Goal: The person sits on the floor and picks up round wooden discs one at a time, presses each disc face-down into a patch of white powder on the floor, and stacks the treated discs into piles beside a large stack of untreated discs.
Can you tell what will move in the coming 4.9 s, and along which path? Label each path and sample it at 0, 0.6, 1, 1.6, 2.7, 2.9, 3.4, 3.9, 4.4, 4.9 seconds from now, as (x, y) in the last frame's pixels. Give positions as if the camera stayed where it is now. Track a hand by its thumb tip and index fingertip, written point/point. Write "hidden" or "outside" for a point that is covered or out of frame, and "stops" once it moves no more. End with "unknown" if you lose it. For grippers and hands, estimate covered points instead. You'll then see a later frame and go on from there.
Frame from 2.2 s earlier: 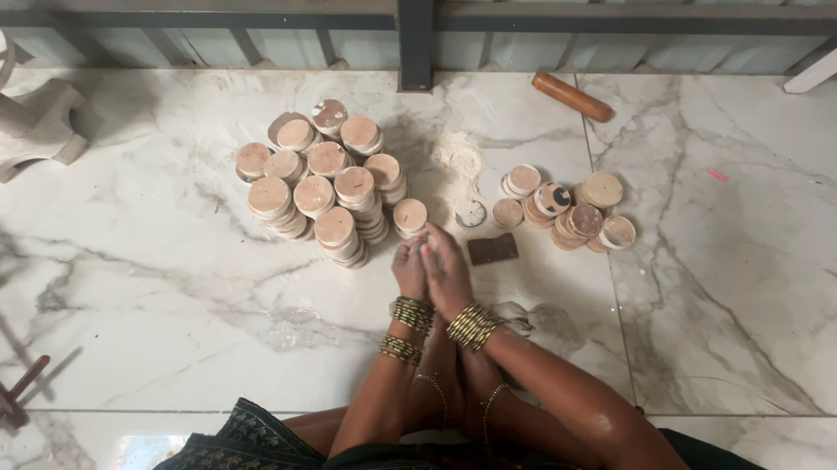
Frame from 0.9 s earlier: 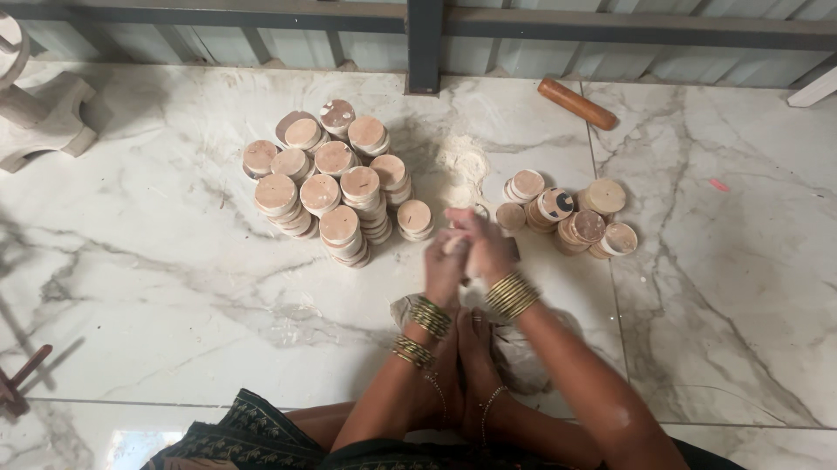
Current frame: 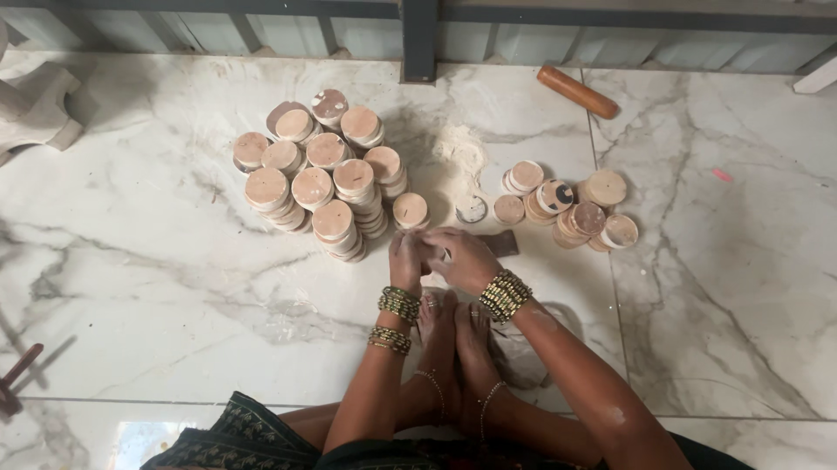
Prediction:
round wooden disc: (433, 253) (507, 210) stops
round wooden disc: (411, 209) (411, 209) (412, 213) (458, 201) (476, 243) (449, 240) (453, 237) (499, 259) (450, 223) (456, 239)
left hand: (412, 231)/(424, 231) (388, 231)/(388, 234) (387, 233)/(386, 239) (426, 216)/(416, 223) (481, 238)/(483, 232) (449, 228)/(453, 224) (452, 232)/(454, 223) (499, 245)/(506, 237) (453, 222)/(441, 219) (452, 214)/(456, 219)
right hand: (429, 260)/(427, 238) (515, 226)/(505, 203) (415, 231)/(417, 206) (469, 174)/(454, 182) (476, 203)/(460, 203) (464, 224)/(454, 215) (461, 224)/(461, 207) (495, 203)/(474, 198) (475, 221)/(476, 212) (445, 244)/(469, 211)

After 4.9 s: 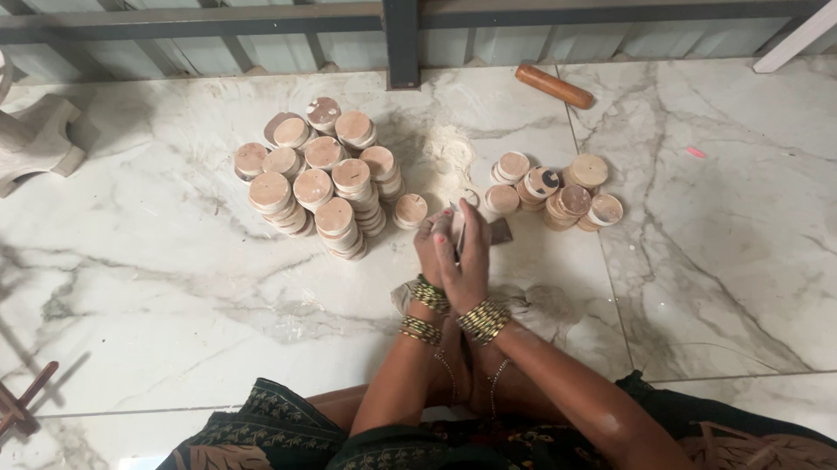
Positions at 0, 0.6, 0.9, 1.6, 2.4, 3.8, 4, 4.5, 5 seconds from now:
round wooden disc: (452, 230) (443, 219) (488, 244) (453, 243) hidden (505, 200) stops
round wooden disc: (411, 208) (411, 208) (411, 208) (411, 208) (411, 208) (442, 226) (453, 218) (442, 228) (433, 229)
left hand: (446, 209)/(450, 214) (433, 203)/(432, 207) (479, 219)/(479, 220) (442, 234)/(437, 224) (390, 225)/(388, 231) (438, 212)/(441, 217) (461, 213)/(459, 212) (443, 219)/(450, 221) (435, 221)/(440, 218)
right hand: (442, 233)/(462, 201) (459, 225)/(453, 201) (480, 190)/(446, 210) (451, 262)/(450, 215) (475, 222)/(475, 192) (465, 198)/(455, 191) (459, 201)/(459, 195) (456, 211)/(448, 210) (441, 226)/(443, 213)

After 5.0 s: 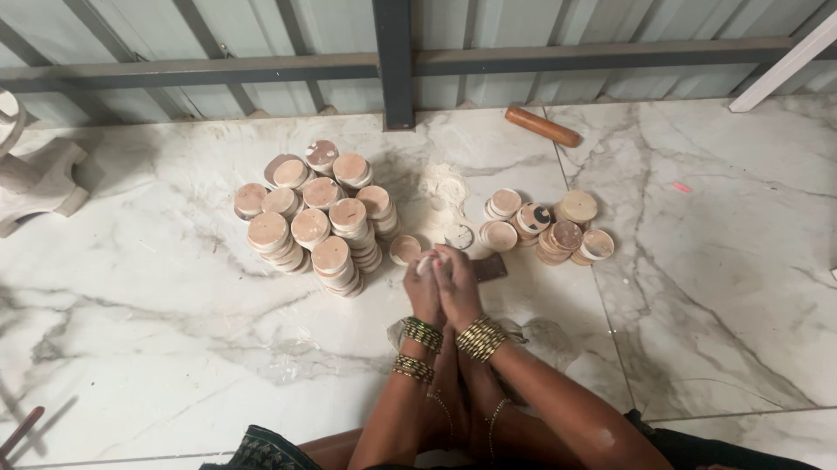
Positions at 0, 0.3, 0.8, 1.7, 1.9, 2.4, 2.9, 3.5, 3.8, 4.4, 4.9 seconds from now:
round wooden disc: (429, 265) (452, 264) (457, 266) (429, 259) (425, 261) (426, 269) (451, 252) (451, 265) (430, 275) (496, 235) (498, 235)
left hand: (431, 255)/(436, 252) (454, 259)/(460, 258) (461, 258)/(468, 260) (424, 250)/(423, 253) (427, 253)/(431, 255) (421, 256)/(429, 256) (441, 256)/(436, 250) (444, 263)/(445, 263) (433, 267)/(427, 263) (407, 266)/(397, 265) (406, 267)/(397, 266)
right hand: (437, 261)/(438, 248) (468, 239)/(453, 236) (470, 235)/(454, 233) (439, 255)/(436, 238) (437, 265)/(437, 244) (437, 260)/(429, 245) (476, 225)/(448, 228) (447, 258)/(443, 249) (443, 293)/(433, 266) (496, 251)/(496, 230) (509, 264)/(509, 253)

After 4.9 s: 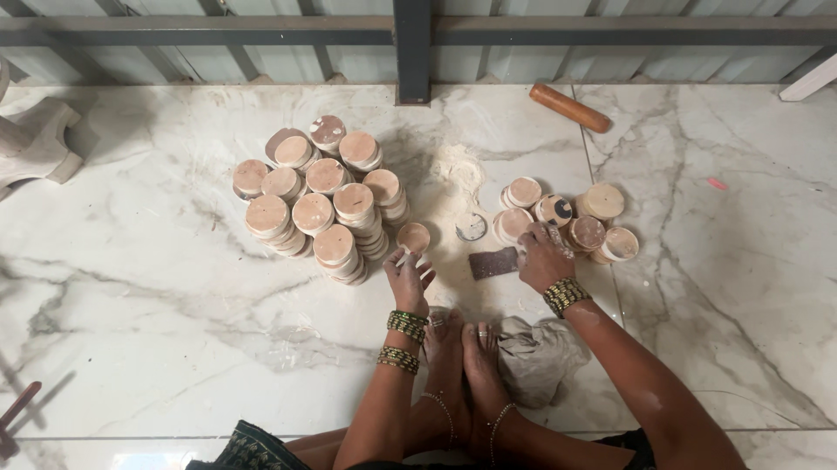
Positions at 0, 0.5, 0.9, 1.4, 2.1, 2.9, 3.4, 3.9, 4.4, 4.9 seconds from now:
round wooden disc: (413, 236) (413, 236) (413, 236) (413, 236) (413, 236) (419, 254) (460, 250) (427, 252) (431, 257) (411, 258)
left hand: (414, 252)/(403, 249) (494, 222)/(484, 204) (519, 190)/(507, 191) (512, 210)/(508, 205) (507, 207)/(498, 202) (423, 275)/(424, 247) (474, 238)/(461, 237) (431, 239)/(434, 232) (434, 238)/(434, 238) (413, 229)/(413, 232)
right hand: (521, 255)/(521, 243) (513, 256)/(535, 243) (495, 249)/(515, 237) (505, 242)/(514, 239) (507, 243)/(518, 238) (491, 253)/(508, 254) (478, 216)/(453, 227) (434, 236)/(427, 224) (439, 237)/(431, 228) (413, 251)/(411, 239)

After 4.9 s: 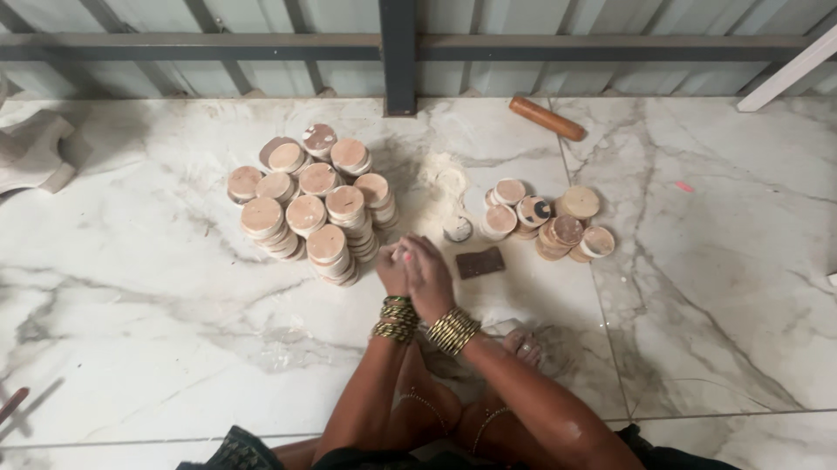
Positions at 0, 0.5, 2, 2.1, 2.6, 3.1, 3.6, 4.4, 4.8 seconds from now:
round wooden disc: (400, 256) (458, 255) (427, 215) (424, 231) hidden hidden hidden (509, 223) (509, 223)
round wooden disc: (403, 264) (403, 264) hidden hidden hidden hidden hidden (406, 280) (431, 278)
left hand: (402, 234)/(402, 237) (448, 233)/(434, 229) (426, 202)/(422, 200) (414, 215)/(415, 212) (401, 259)/(410, 240) (391, 258)/(415, 248) (407, 253)/(427, 253) (382, 262)/(391, 267) (388, 259)/(394, 268)
right hand: (403, 252)/(400, 242) (460, 221)/(444, 220) (441, 211)/(442, 196) (431, 217)/(428, 204) (393, 258)/(400, 237) (385, 284)/(394, 251) (449, 269)/(453, 233) (411, 304)/(397, 267) (440, 288)/(423, 264)

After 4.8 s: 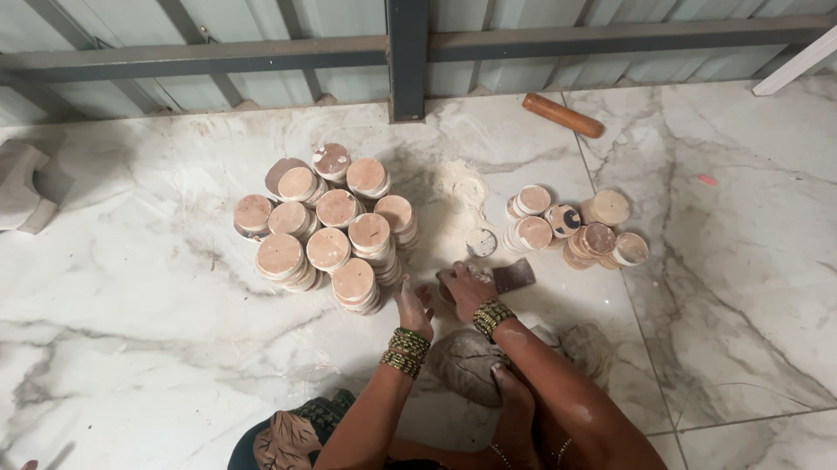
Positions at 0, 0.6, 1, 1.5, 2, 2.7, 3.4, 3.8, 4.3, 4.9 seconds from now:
round wooden disc: (447, 286) (443, 282) (437, 281) (424, 281) (430, 275) (433, 287) (442, 284) (536, 185) (533, 200) (540, 196)
left hand: (402, 271)/(407, 277) (431, 271)/(441, 270) (431, 270)/(437, 266) (425, 272)/(428, 277) (428, 268)/(435, 274) (434, 271)/(436, 269) (420, 265)/(440, 267) (445, 282)/(450, 295) (439, 283)/(449, 301) (447, 290)/(451, 296)
right hand: (458, 296)/(438, 272) (441, 295)/(444, 269) (434, 271)/(434, 255) (426, 254)/(420, 254) (436, 257)/(429, 250) (442, 275)/(436, 258) (452, 318)/(446, 284) (523, 206)/(527, 165) (518, 208)/(524, 169) (406, 238)/(406, 209)

